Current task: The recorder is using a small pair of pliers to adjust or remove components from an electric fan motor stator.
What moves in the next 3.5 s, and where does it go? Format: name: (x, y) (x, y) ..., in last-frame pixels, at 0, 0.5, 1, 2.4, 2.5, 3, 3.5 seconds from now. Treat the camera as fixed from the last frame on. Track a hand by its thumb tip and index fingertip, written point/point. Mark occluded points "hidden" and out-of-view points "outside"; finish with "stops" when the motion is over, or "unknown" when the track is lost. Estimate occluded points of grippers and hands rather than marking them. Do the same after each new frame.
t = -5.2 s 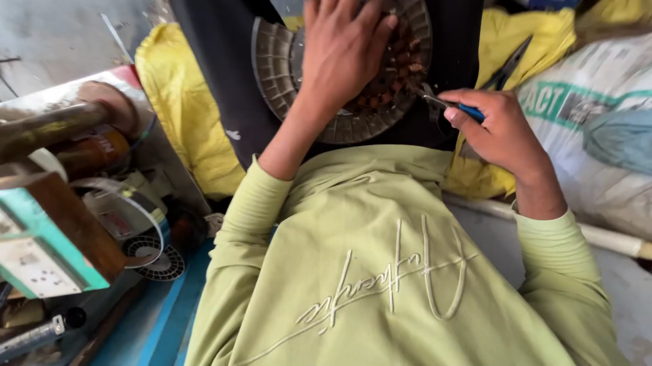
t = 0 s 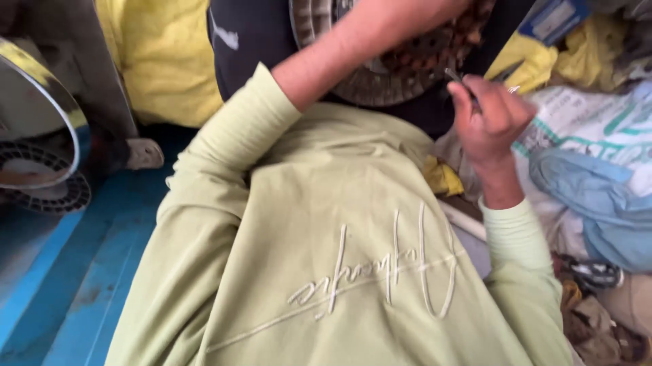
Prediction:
small blue-handled pliers: (461, 83) (474, 101) (466, 102) (454, 80) (451, 82) (452, 88) (451, 108)
right hand: (455, 83)/(472, 83) (458, 120)/(452, 95) (457, 136)/(433, 110) (428, 103)/(439, 101) (423, 98)/(441, 104) (432, 94)/(450, 102) (440, 102)/(454, 95)

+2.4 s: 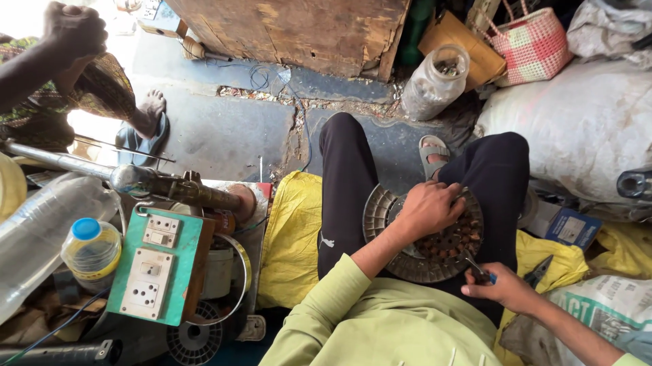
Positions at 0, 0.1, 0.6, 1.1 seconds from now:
small blue-handled pliers: (479, 271) (476, 273) (475, 276) (479, 291)

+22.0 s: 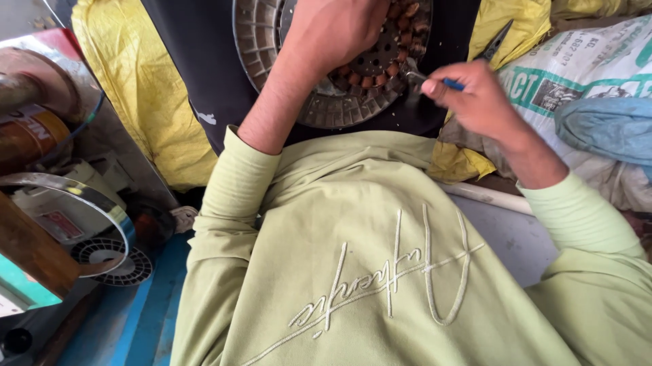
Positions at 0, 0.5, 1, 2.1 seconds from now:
small blue-handled pliers: (432, 79) (426, 83) (424, 67) (408, 55)
right hand: (424, 88)/(431, 101) (420, 84)/(428, 77) (423, 77)/(433, 64) (434, 67)/(447, 71)

